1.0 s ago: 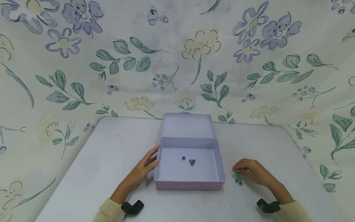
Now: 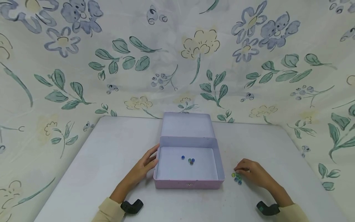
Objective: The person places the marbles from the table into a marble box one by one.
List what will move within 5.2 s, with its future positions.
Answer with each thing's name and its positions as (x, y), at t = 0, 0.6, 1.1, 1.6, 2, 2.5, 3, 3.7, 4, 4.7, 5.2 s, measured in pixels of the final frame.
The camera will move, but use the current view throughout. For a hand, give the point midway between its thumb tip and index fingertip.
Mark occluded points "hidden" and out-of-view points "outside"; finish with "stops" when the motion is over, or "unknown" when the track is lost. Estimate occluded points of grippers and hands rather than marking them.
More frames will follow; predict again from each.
blue glass marble: (237, 171) (237, 170) (234, 168) (232, 165) (229, 162) (223, 158) (211, 154) (193, 153) (189, 153) stops
right hand: (227, 170) (227, 169) (224, 167) (222, 164) (219, 162) (213, 157) (201, 155) (183, 153) (179, 153) stops

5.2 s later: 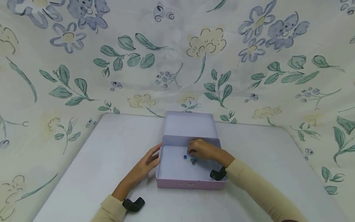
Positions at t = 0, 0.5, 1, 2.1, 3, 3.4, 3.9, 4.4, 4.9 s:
green glass marble: (240, 176) (240, 176) (240, 176) (240, 176) (240, 176) (239, 176) (240, 176) (241, 174) (238, 165)
right hand: (179, 153) (179, 154) (182, 147) (229, 163) (227, 173) (227, 174) (228, 177) (231, 173) (228, 164)

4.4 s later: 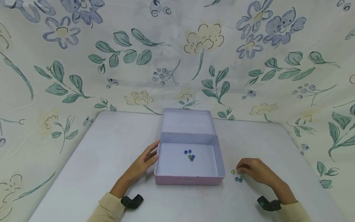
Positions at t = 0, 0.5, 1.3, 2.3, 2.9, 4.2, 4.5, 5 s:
green glass marble: (238, 170) (236, 161) (208, 148) (186, 148) (185, 149) (189, 154) stops
right hand: (228, 169) (225, 160) (198, 149) (176, 148) (175, 149) (176, 147) (186, 143) (215, 151)

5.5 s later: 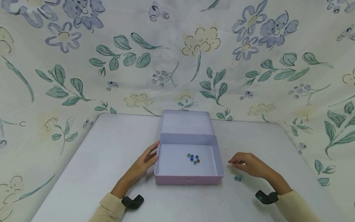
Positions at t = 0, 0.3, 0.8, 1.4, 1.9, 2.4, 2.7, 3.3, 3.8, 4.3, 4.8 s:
yellow glass marble: (232, 171) (232, 171) (231, 171) (231, 171) (229, 165) (220, 156) (211, 152) (189, 151) (184, 151) stops
right hand: (222, 164) (221, 169) (220, 171) (221, 170) (219, 165) (211, 157) (201, 153) (179, 152) (175, 152) (172, 152) (173, 153)

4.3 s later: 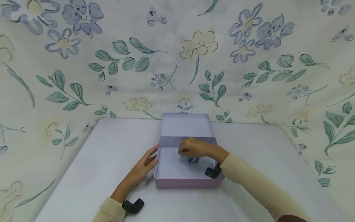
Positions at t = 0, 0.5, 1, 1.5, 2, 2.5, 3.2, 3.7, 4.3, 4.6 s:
right hand: (171, 154) (172, 156) (172, 158) (173, 159) (172, 157) (184, 145) (226, 162) (230, 174) (229, 178) (231, 175)

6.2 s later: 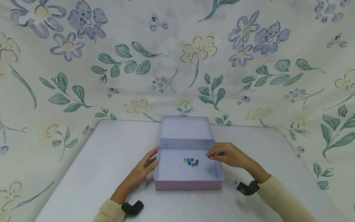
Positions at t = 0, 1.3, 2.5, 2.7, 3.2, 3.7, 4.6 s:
teal glass marble: (209, 157) (185, 157) (184, 160) stops
right hand: (199, 157) (175, 157) (173, 161) (173, 161) (173, 162) (175, 154) (214, 156)

